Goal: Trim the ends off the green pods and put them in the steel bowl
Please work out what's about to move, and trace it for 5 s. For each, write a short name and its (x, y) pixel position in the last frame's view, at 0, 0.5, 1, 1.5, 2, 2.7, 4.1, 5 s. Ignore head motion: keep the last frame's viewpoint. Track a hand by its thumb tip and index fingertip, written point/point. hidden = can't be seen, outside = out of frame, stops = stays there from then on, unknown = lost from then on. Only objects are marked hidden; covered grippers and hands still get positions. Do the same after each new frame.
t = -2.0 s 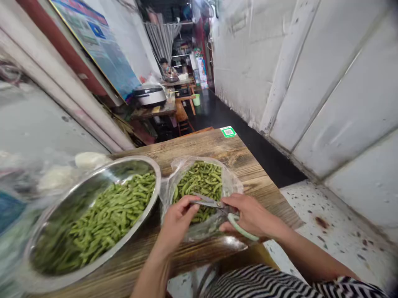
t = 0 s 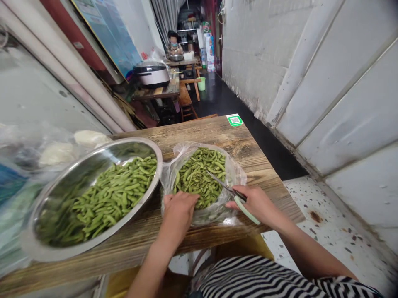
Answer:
scissors with pale green handles: (234, 195) (234, 196) (229, 203) (232, 201) (227, 206) (231, 198) (233, 196) (234, 195)
green pod: hidden hidden (199, 192) (188, 184) (198, 190) hidden hidden hidden
left hand: (197, 200)/(203, 198) (199, 190)/(201, 186) (201, 193)/(200, 188) (197, 187)/(194, 184) (206, 191)/(201, 188) (187, 175)/(187, 177) (197, 182)/(195, 179) (197, 187)/(199, 186)
right hand: (227, 203)/(231, 196) (226, 209)/(230, 199) (222, 215)/(229, 208) (225, 215)/(224, 205) (220, 222)/(222, 215) (225, 209)/(231, 208) (225, 208)/(224, 200) (227, 203)/(232, 202)

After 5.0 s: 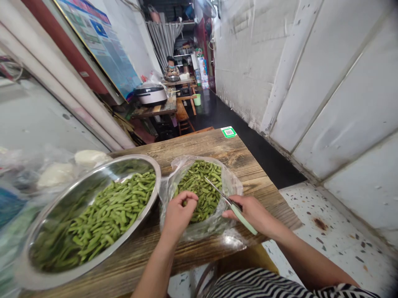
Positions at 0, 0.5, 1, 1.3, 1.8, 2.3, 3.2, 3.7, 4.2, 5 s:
scissors with pale green handles: (231, 204) (231, 206) (227, 210) (227, 210) (230, 209) (223, 213) (228, 203) (231, 200) (229, 206) (226, 213)
left hand: (194, 199)/(196, 198) (203, 198)/(200, 198) (205, 199)/(199, 202) (204, 200)/(199, 204) (198, 193)/(194, 196) (198, 194)/(196, 201) (199, 198)/(200, 184) (189, 209)/(196, 201) (198, 196)/(198, 193) (200, 199)/(196, 194)
right hand: (224, 213)/(230, 212) (224, 215)/(230, 213) (220, 223)/(224, 212) (221, 223)/(229, 217) (221, 223)/(225, 212) (214, 227)/(222, 216) (223, 213)/(226, 204) (225, 210)/(228, 202) (223, 215)/(227, 208) (219, 225)/(218, 222)

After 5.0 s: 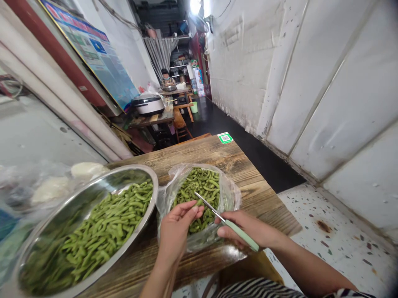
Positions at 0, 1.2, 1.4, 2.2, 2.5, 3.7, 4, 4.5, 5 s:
green pod: hidden hidden hidden hidden (191, 192) (185, 199) (193, 205) hidden hidden
left hand: (198, 208)/(194, 203) (199, 209)/(203, 217) (202, 210)/(205, 221) (182, 193)/(185, 197) (195, 195)/(195, 193) (192, 202)/(189, 198) (199, 205)/(194, 203) (142, 205)/(131, 197) (196, 208)/(196, 206)
right hand: (217, 234)/(217, 231) (220, 241)/(220, 230) (220, 241)/(224, 233) (221, 229)/(228, 227) (219, 227)/(224, 223) (222, 232)/(220, 222) (218, 239)/(218, 229) (220, 229)/(226, 227) (220, 230)/(228, 224)

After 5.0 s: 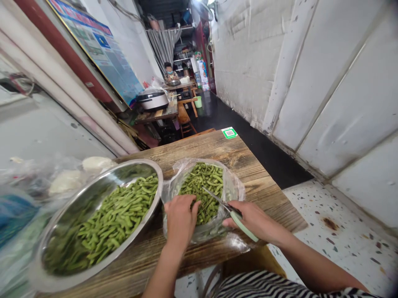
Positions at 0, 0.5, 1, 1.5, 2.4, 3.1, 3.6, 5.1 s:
left hand: (200, 202)/(199, 200) (203, 203)/(205, 203) (205, 205)/(206, 205) (198, 201)/(196, 196) (204, 206)/(199, 204) (190, 199)/(191, 198) (194, 200)/(194, 198) (205, 208)/(204, 212)
right hand: (223, 223)/(231, 218) (221, 230)/(228, 221) (222, 226)/(230, 220) (222, 223)/(227, 215) (221, 228)/(227, 224) (223, 221)/(230, 213) (221, 233)/(224, 219) (223, 229)/(229, 222)

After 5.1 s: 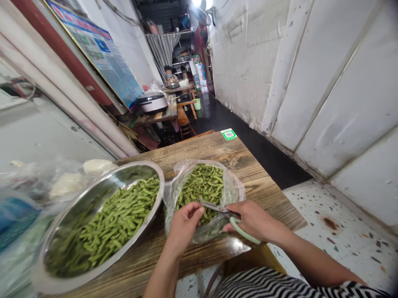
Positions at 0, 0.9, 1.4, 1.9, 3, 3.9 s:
green pod: hidden hidden hidden (199, 192) (191, 199) hidden
left hand: (207, 208)/(205, 212) (197, 203)/(195, 203) (159, 198)/(144, 186) (195, 198)/(194, 193) (195, 201)/(196, 197) (204, 207)/(209, 207)
right hand: (224, 228)/(230, 221) (222, 233)/(227, 227) (225, 219)/(233, 217) (227, 223)/(228, 217) (224, 230)/(228, 221) (225, 229)/(231, 222)

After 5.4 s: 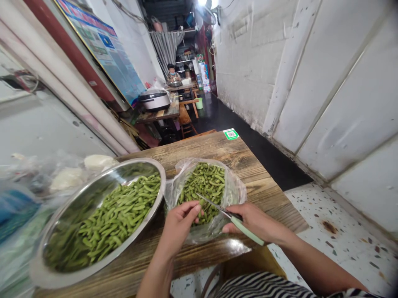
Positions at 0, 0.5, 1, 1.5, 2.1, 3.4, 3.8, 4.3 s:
left hand: (202, 207)/(203, 205) (202, 207)/(201, 203) (205, 207)/(204, 205) (198, 203)/(194, 203) (151, 201)/(142, 194) (203, 198)/(202, 197) (205, 200)/(202, 198) (208, 202)/(204, 201)
right hand: (224, 232)/(226, 227) (225, 235)/(226, 223) (225, 232)/(229, 227) (225, 236)/(224, 229) (227, 227)/(232, 223) (224, 227)/(227, 221) (224, 226)/(230, 225) (225, 226)/(235, 227)

